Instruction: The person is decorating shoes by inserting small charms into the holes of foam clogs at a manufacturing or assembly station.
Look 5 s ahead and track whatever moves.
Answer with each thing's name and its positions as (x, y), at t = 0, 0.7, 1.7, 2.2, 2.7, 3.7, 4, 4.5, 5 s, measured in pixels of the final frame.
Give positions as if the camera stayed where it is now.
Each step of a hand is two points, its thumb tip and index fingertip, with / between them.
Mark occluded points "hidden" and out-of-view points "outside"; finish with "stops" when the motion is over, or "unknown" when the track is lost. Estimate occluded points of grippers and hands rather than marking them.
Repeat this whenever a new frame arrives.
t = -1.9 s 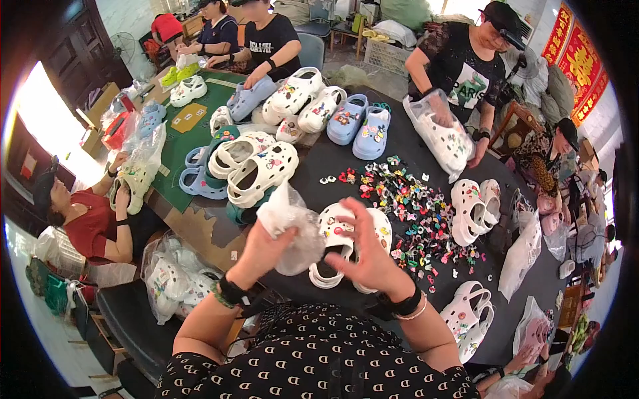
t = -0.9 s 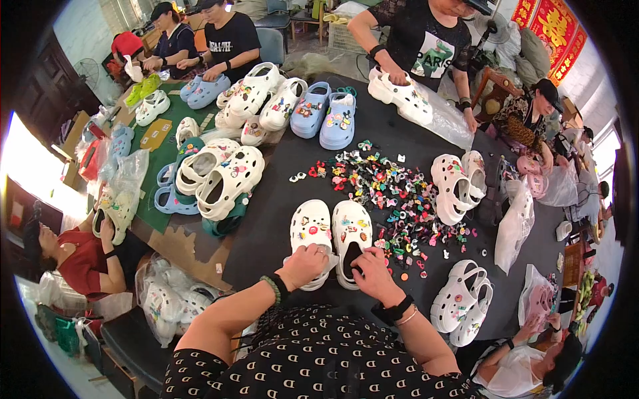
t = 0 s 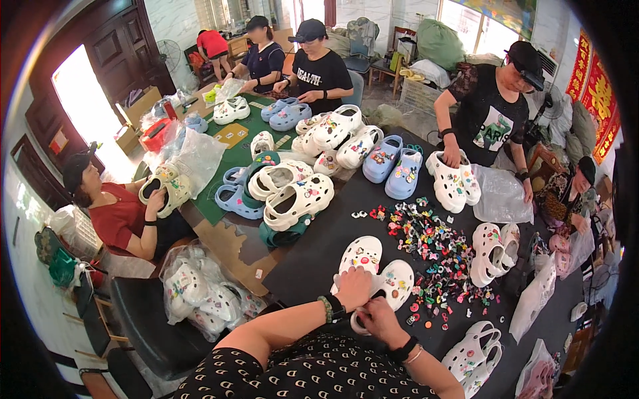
white clog with charms: (390, 289) (355, 296) stops
crumpled clear plastic bag: hidden (342, 255) (341, 260) (341, 250) (340, 256) (356, 252) (353, 252) stops
left hand: (371, 293)/(363, 280) (338, 278)/(346, 273) (355, 294)/(336, 297) (339, 263)/(346, 251) (354, 257)/(351, 261) (352, 256)/(364, 240) (350, 250)/(359, 236) (346, 258)/(349, 241) (341, 290)/(338, 294)
right hand: (360, 314)/(360, 310) (378, 319)/(377, 308) (378, 324)/(381, 323) (390, 328)/(393, 327) (391, 326)/(393, 325) (401, 342)/(403, 341) (409, 339)/(413, 335) (408, 328)/(417, 315) (410, 334)/(418, 323)

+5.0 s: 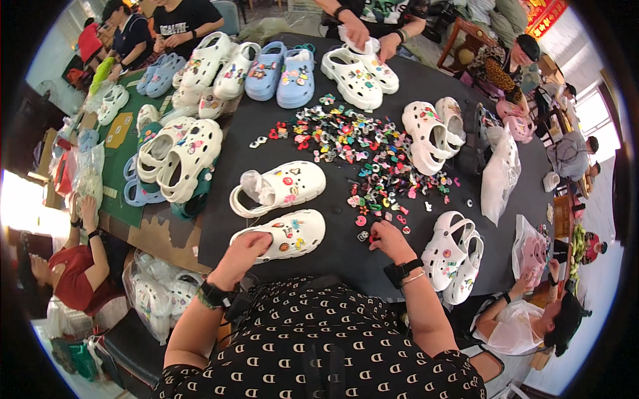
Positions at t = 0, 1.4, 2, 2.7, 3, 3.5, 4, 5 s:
small red shoe charm: (372, 239) hidden (306, 229) stops
left hand: (268, 237)/(270, 241) (299, 234)/(304, 232) (299, 237)/(303, 237) (299, 237)/(302, 235) (302, 232)/(304, 230) stops
right hand: (371, 248)/(375, 234) (307, 231)/(307, 226) (308, 230)/(309, 227) (306, 229)/(313, 195) (305, 231)/(319, 194) (309, 234)/(315, 203) (308, 232)/(316, 206) (306, 232)/(311, 208)

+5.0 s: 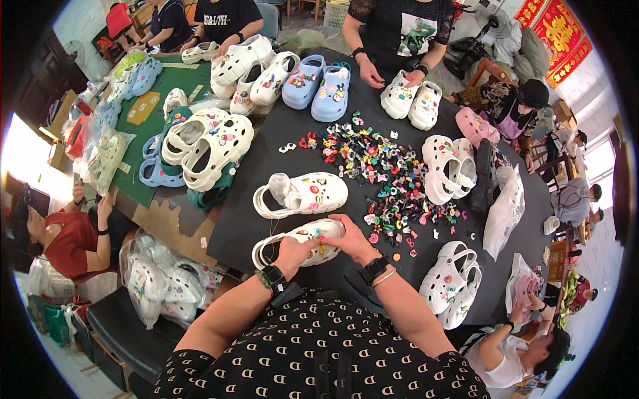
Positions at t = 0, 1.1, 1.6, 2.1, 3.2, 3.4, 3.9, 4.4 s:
white clog with charms: (301, 242) (293, 244) (288, 245) (295, 244) stops
small orange shoe charm: hidden hidden hidden (381, 234) (339, 195) (326, 196) (324, 195) (329, 214)
left hand: (319, 243)/(317, 237) (306, 250)/(305, 243) (279, 239)/(281, 249) (274, 209)/(271, 201) (300, 190)/(294, 207) (307, 197)/(296, 209) (306, 201)/(298, 207) (309, 218)/(299, 221)
right hand: (321, 241)/(328, 220) (322, 257)/(329, 230) (391, 253)/(396, 250) (382, 233)/(388, 233) (342, 195)/(342, 193) (328, 195)/(329, 191) (325, 200)/(325, 190) (331, 216)/(336, 188)

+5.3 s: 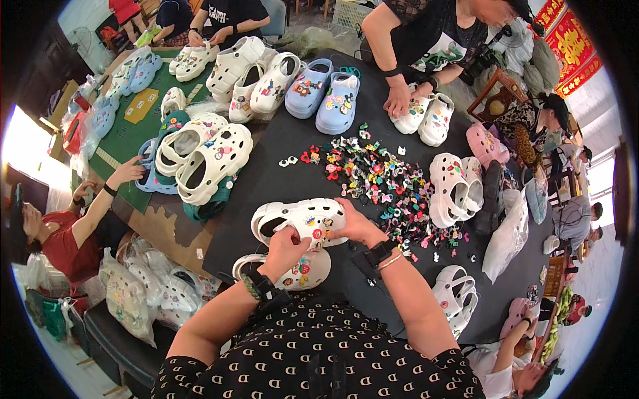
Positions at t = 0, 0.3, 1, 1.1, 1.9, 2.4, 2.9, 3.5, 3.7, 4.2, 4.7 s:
white clog with charms: (301, 222) (300, 220) (301, 223) (301, 223) (305, 219) (289, 230) (279, 233) (108, 132) (134, 129) (153, 145) (148, 156)
white clog with charms: (292, 270) (292, 270) (292, 270) (292, 270) (292, 270) (287, 275) (283, 271) (150, 145) (166, 143) (155, 161) (156, 163)
crumpled clear plastic bag: hidden hidden hidden hidden (284, 214) (273, 223) (271, 228) hidden hidden hidden hidden
white platform clog: (450, 294) (450, 294) (450, 294) (450, 294) (450, 294) (450, 294) (450, 294) (450, 294) (450, 294) (450, 294) (437, 297)
left hand: (313, 241)/(298, 242) (320, 231)/(298, 232) (312, 232)/(297, 242) (310, 233)/(298, 244) (284, 239)/(281, 226) (275, 259)/(273, 243) (266, 256)/(262, 253) (147, 151)/(142, 148) (149, 152)/(146, 147) (144, 141)/(149, 150) (152, 160)/(149, 158)
right hand: (327, 239)/(334, 201) (326, 238)/(336, 199) (323, 234)/(339, 199) (324, 234)/(340, 201) (359, 244)/(360, 238) (363, 267)/(363, 263) (351, 273)/(351, 269) (348, 275)/(349, 271) (348, 278)/(348, 275) (429, 278)/(436, 276) (456, 296)/(460, 295)

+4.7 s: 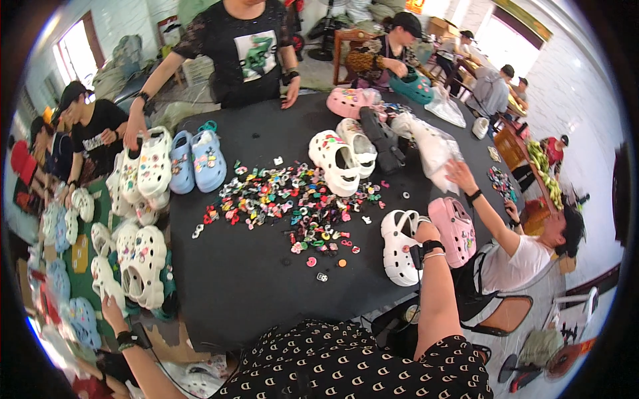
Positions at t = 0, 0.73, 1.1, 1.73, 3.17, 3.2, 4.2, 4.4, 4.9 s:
white platform clog: (399, 247) (258, 252) (239, 272) stops
white platform clog: (423, 239) (254, 300) (236, 318) (242, 315) (245, 316) (245, 316) (249, 311) stops
left hand: (109, 295)/(107, 295) (193, 306)/(193, 298) (209, 321)/(207, 314) (249, 303)/(252, 307) (244, 298)/(253, 301) (244, 298)/(254, 303) (219, 289)/(217, 296) (231, 286)/(228, 290) (242, 286)/(235, 288)
right hand: (415, 234)/(418, 231) (242, 290)/(243, 286) (228, 305)/(226, 298) (272, 313)/(260, 298) (265, 306)/(255, 289) (264, 306)/(255, 290) (272, 278)/(263, 260) (263, 279)/(253, 263) (258, 270)/(258, 265)

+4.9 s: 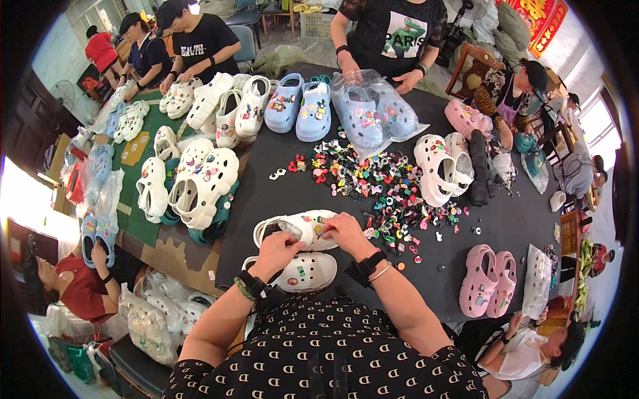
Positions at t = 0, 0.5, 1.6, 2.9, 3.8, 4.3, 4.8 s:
white platform clog: (302, 230) (303, 231) (305, 231) (295, 237) (194, 183) (156, 159) (178, 169)
white platform clog: (299, 272) (299, 272) (299, 272) (293, 273) (144, 172) (167, 171) (174, 167)
left hand: (303, 245)/(294, 244) (309, 237)/(296, 243) (307, 235)/(294, 245) (271, 262)/(274, 251) (139, 184)/(137, 187) (149, 165)/(145, 165) (166, 196)/(161, 192)
right hand: (325, 237)/(327, 233) (325, 243)/(327, 232) (363, 249)/(371, 245) (363, 257)/(364, 254) (352, 265)/(354, 263) (348, 263)/(349, 261) (487, 262)/(499, 265)

